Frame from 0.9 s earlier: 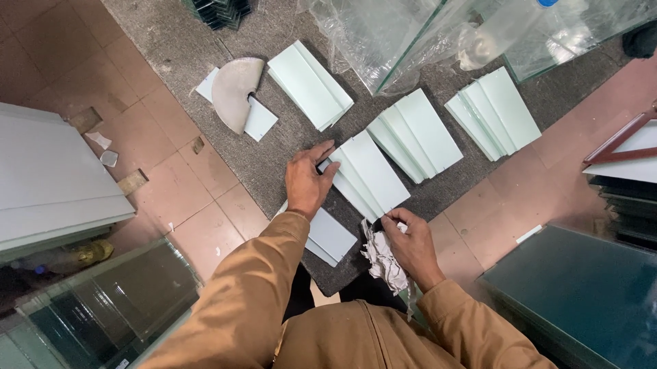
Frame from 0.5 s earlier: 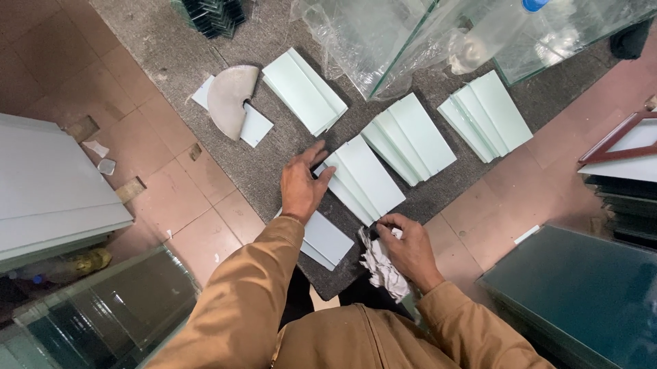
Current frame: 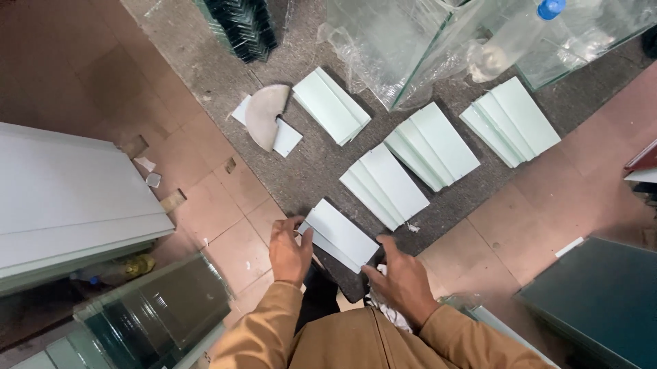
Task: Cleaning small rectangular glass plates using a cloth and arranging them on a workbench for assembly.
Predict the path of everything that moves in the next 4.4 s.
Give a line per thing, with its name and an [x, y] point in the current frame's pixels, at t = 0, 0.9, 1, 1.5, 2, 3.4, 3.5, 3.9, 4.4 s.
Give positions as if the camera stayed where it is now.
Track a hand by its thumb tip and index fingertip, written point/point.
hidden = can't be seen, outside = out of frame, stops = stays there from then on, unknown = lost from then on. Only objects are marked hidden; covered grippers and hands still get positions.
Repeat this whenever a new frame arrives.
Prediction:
small stack of white rectangular glass plates: [339, 235] [410, 185] [408, 178] [402, 178] [393, 184] [394, 178] [394, 180] stops
crumpled white cloth: [388, 310] [434, 261] [435, 254] [432, 250] [423, 254] [425, 249] [423, 254] stops
left hand: [312, 228]/[302, 218] [362, 165]/[378, 155] [360, 156]/[381, 147] [350, 160]/[370, 150] [342, 171]/[360, 159] [368, 176]/[359, 153] [363, 179]/[359, 154] [361, 177]/[354, 161] [380, 179]/[360, 157]
right hand: [365, 268]/[378, 241] [417, 232]/[443, 211] [417, 221]/[444, 204] [415, 214]/[442, 196] [409, 219]/[431, 201] [409, 213]/[428, 196] [401, 216]/[425, 195] [399, 221]/[424, 193] [406, 215]/[417, 196]

